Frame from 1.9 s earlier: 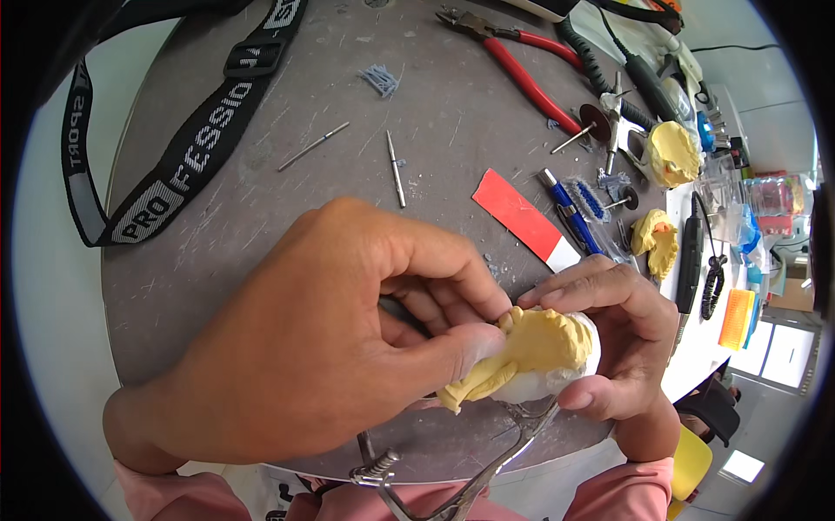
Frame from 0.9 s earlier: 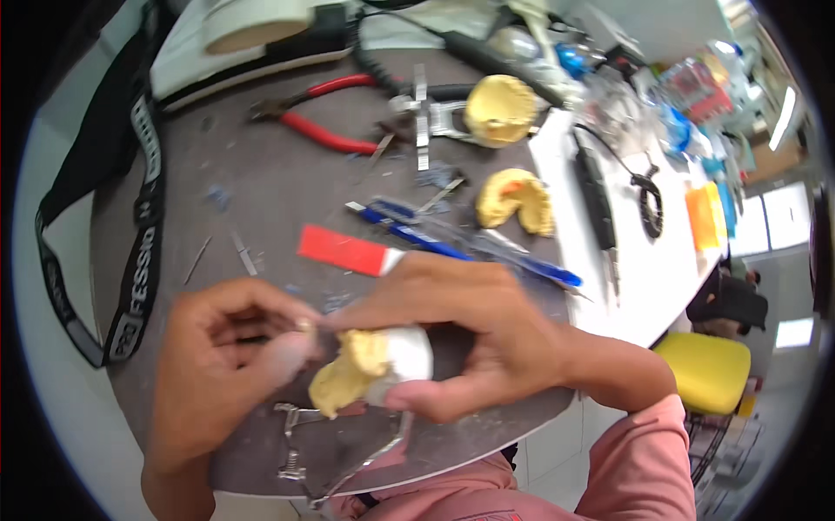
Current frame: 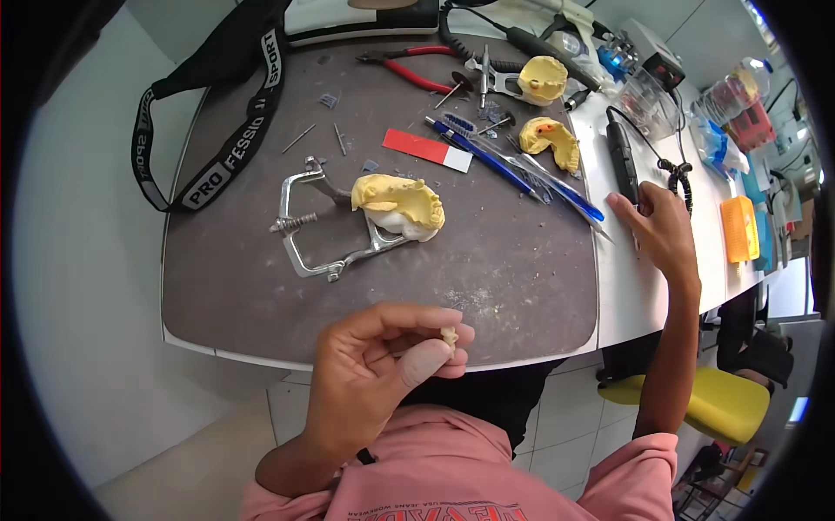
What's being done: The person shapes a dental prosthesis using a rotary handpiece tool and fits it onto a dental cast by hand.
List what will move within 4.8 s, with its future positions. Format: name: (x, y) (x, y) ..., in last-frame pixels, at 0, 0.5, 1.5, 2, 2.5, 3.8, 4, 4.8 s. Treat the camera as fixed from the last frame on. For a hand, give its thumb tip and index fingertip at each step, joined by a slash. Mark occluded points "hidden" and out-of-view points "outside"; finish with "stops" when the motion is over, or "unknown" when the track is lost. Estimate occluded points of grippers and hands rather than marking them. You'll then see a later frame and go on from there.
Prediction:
small tooth-coloured dental bridge: (449, 337) (464, 335) (463, 341) stops
black rotary handpiece with coiled cord: (626, 176) (686, 300) (540, 389) (541, 386) (541, 387) (550, 390) (541, 391) (539, 393)
left hand: (439, 345)/(443, 311) (464, 346)/(464, 310) (448, 347)/(452, 326) (452, 345)/(458, 327) stops
right hand: (615, 203)/(648, 222) (667, 300)/(632, 277) (478, 373)/(520, 353) (476, 378)/(517, 358) (475, 378)/(517, 358) (484, 382)/(523, 358) (479, 379)/(517, 360) (478, 376)/(516, 359)

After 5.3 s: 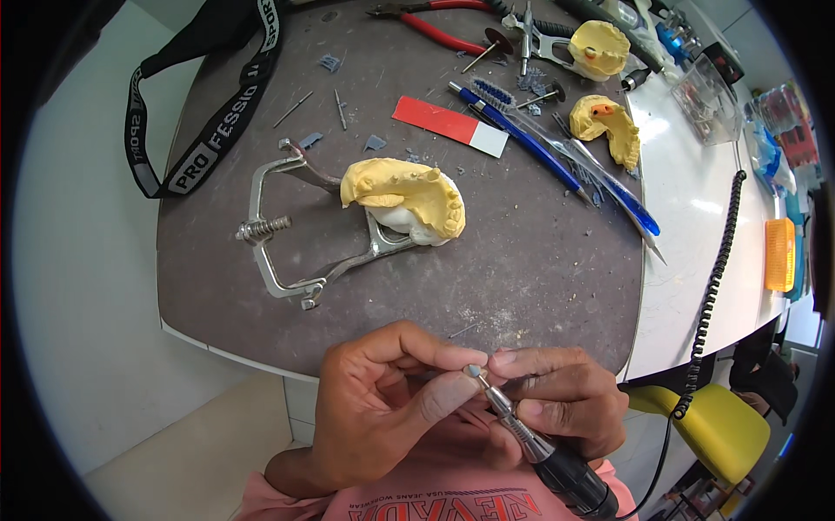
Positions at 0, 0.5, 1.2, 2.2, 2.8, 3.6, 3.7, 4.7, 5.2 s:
left hand: (460, 380)/(470, 358) (458, 377)/(467, 358) (463, 380)/(472, 359) (467, 378)/(479, 361) (467, 379)/(465, 359) (463, 375)/(460, 352) (463, 376)/(460, 353) (444, 369)/(457, 361) (458, 372)/(466, 361)
right hand: (482, 420)/(524, 410) (482, 421)/(521, 408) (483, 418)/(525, 412) (494, 427)/(548, 412) (493, 431)/(543, 409) (493, 426)/(532, 408) (489, 424)/(529, 408) (492, 412)/(531, 404) (480, 434)/(536, 403)

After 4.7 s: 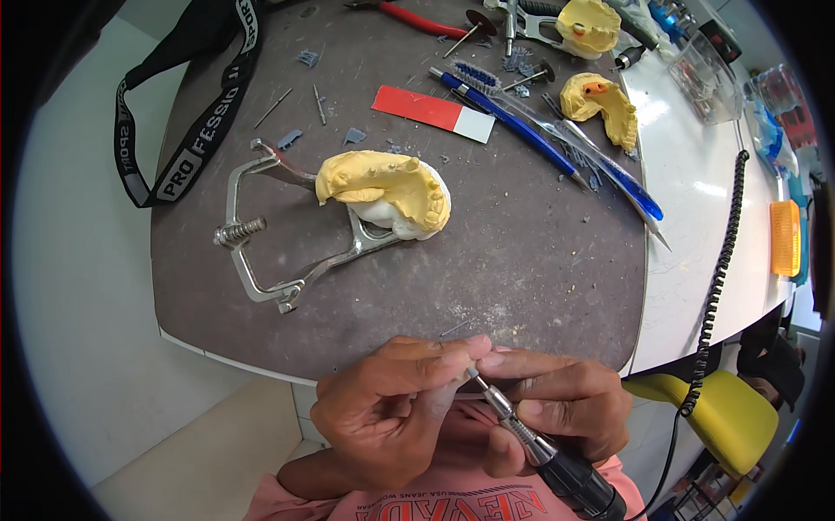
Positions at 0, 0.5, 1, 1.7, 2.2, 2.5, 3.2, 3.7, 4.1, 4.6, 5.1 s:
left hand: (437, 369)/(449, 361) (452, 372)/(458, 362) (448, 371)/(452, 363) (456, 377)/(449, 354) (463, 377)/(455, 362) (463, 378)/(455, 364) (459, 379)/(454, 362) stops
right hand: (486, 415)/(528, 405) (475, 437)/(534, 404) (478, 440)/(537, 407) (476, 445)/(537, 412) (479, 431)/(525, 415) (473, 432)/(522, 414) unknown

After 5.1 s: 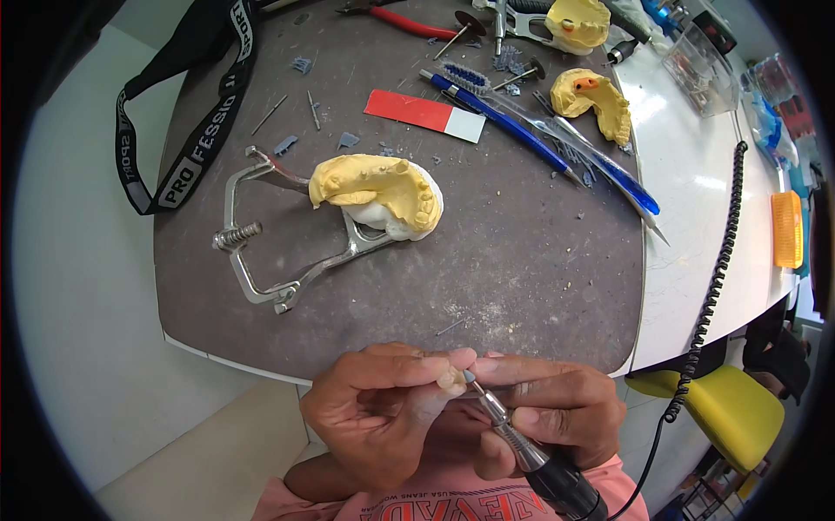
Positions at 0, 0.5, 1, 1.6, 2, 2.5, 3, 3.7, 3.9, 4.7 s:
left hand: (448, 377)/(428, 362) (449, 385)/(420, 368) (455, 391)/(425, 378) (456, 383)/(418, 378) (439, 376)/(423, 370) (440, 380)/(428, 376) (435, 379)/(425, 370) (438, 373)/(410, 363) (441, 375)/(420, 374) (432, 367)/(426, 389)
right hand: (474, 432)/(522, 413) (468, 436)/(508, 412) (472, 443)/(511, 417) (477, 435)/(515, 412) (477, 435)/(515, 411) (475, 446)/(512, 415) (472, 444)/(507, 413) (473, 439)/(524, 413) (470, 434)/(522, 408) (458, 433)/(502, 407)

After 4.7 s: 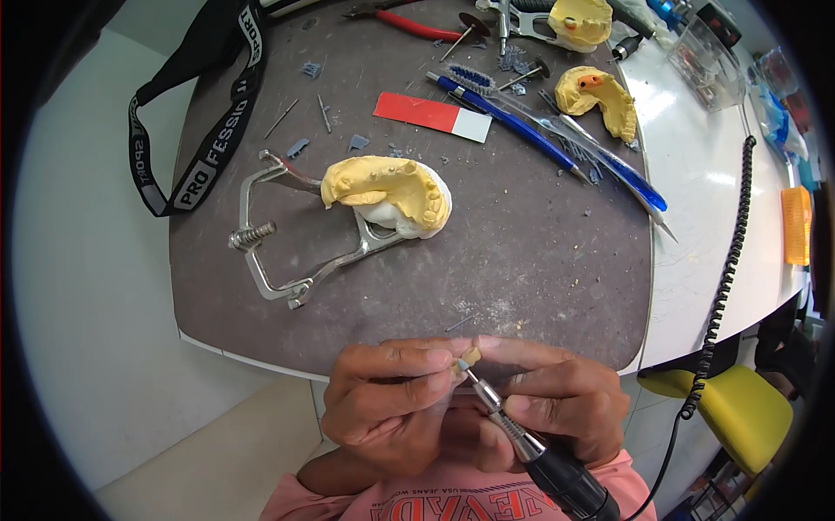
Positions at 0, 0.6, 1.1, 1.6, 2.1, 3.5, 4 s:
left hand: (446, 363)/(439, 384) (445, 364)/(443, 384) (459, 373)/(445, 384) (487, 395)/(446, 387) (475, 388)/(444, 389) (463, 377)/(444, 392) (494, 392)/(443, 391)

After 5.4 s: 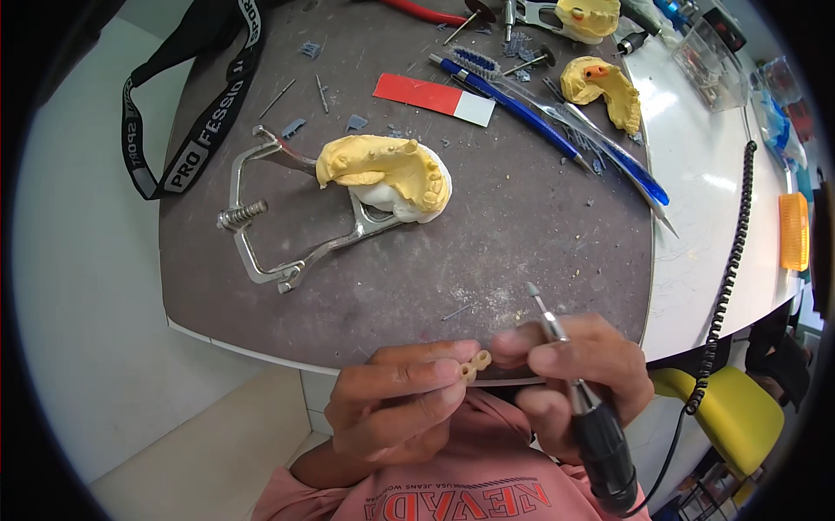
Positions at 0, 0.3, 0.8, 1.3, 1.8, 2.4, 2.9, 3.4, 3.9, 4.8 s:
small tooth-coloured dental bridge: (475, 366) (491, 365) (493, 367) (484, 370) (490, 368) (482, 369) (491, 367) (454, 362) (460, 360) (462, 358)
black rotary handpiece with coiled cord: (587, 406) (578, 405) (579, 404) (577, 403) (581, 404) (578, 402) (588, 403) (565, 446) (560, 443) (556, 446)
left hand: (466, 379)/(454, 388) (474, 371)/(464, 372) (480, 372)/(448, 366) (477, 374)/(439, 361) (470, 377)/(460, 352) (477, 385)/(452, 360) (476, 377)/(460, 375) (451, 363)/(435, 346) (448, 365)/(445, 353) (472, 377)/(441, 366)
right hand: (511, 394)/(548, 351) (492, 378)/(517, 354) (502, 367)/(539, 353) (493, 379)/(535, 355) (488, 376)/(522, 352) (483, 377)/(518, 348) (492, 382)/(525, 351) (493, 415)/(533, 397) (478, 430)/(528, 387) (476, 436)/(524, 397)

